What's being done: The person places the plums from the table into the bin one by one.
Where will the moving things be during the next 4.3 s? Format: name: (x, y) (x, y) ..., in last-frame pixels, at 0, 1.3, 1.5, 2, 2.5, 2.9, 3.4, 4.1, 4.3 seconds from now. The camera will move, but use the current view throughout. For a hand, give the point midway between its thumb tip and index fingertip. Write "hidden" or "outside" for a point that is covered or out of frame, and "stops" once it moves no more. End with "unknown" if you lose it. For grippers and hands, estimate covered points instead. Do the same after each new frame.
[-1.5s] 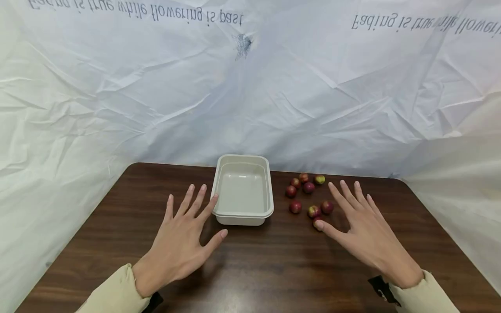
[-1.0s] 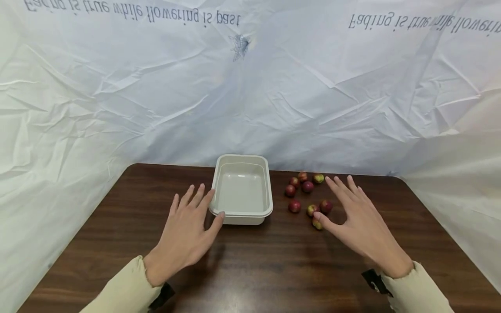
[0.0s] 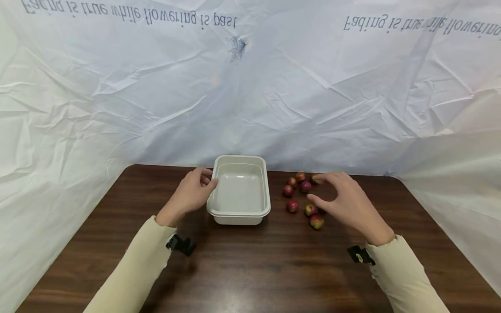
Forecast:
right hand: (313, 190) (300, 187) (298, 188) (293, 196) (294, 202) (292, 204) stops

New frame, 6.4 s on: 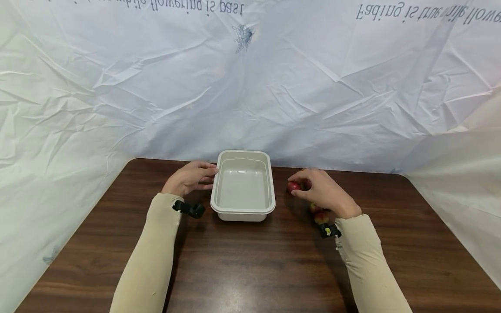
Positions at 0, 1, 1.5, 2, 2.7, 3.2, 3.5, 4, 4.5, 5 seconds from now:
red plum: (294, 187) (286, 180) (280, 180) (274, 182) (268, 185) (265, 189) (264, 191) (263, 191) (235, 203) (235, 203)
right hand: (292, 189) (284, 183) (278, 183) (273, 184) (266, 188) (264, 191) (262, 194) (261, 196) (263, 193) (269, 187)

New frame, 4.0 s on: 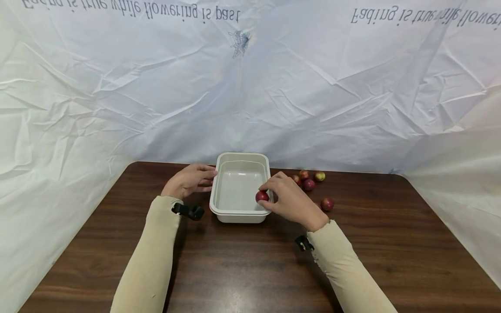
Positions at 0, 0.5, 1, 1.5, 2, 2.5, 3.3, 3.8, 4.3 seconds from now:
red plum: (261, 197) (234, 210) stops
right hand: (260, 200) (262, 197) (268, 191) (276, 185) (283, 180) (287, 182) (292, 184) (292, 187) (290, 191)

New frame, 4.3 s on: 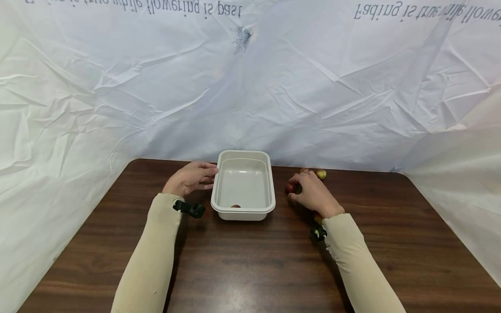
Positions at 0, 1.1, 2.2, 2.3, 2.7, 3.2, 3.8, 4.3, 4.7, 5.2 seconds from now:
dark red plum: (290, 187) (288, 190) (287, 184) (287, 184) (286, 183) (285, 180) (283, 180) (279, 180) (275, 182) (271, 186)
right hand: (291, 189) (288, 192) (285, 187) (285, 187) (285, 185) (284, 183) (282, 181) (278, 183) (274, 186) (270, 188)

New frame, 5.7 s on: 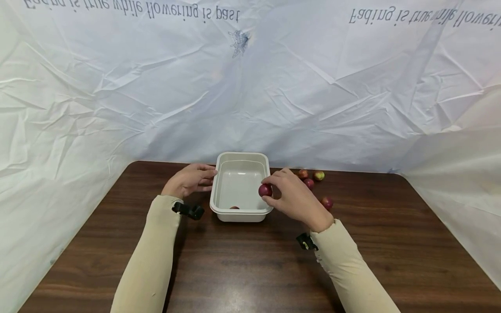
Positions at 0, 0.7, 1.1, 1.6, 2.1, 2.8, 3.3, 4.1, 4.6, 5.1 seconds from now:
dark red plum: (265, 190) (262, 193) (261, 193) (259, 199) (256, 208) stops
right hand: (264, 193) (261, 196) (260, 194) (260, 195) (264, 193) (278, 182) (289, 178) (306, 174) (317, 175) (324, 179)

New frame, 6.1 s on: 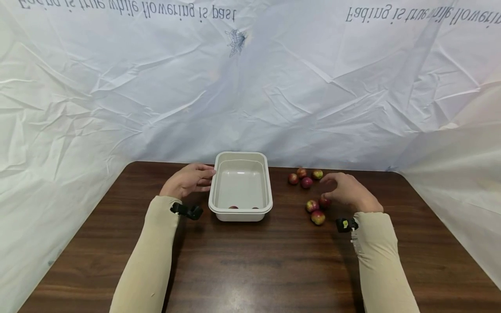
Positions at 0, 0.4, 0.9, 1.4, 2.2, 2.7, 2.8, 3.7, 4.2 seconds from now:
red plum with a yellowish patch: (325, 202) (325, 202) (325, 202) (325, 202) (324, 201) (322, 197) (323, 196) (322, 187) (320, 185)
right hand: (324, 191) (322, 193) (321, 194) (323, 195) (324, 202) (323, 199) (324, 198) (322, 191) (320, 187)

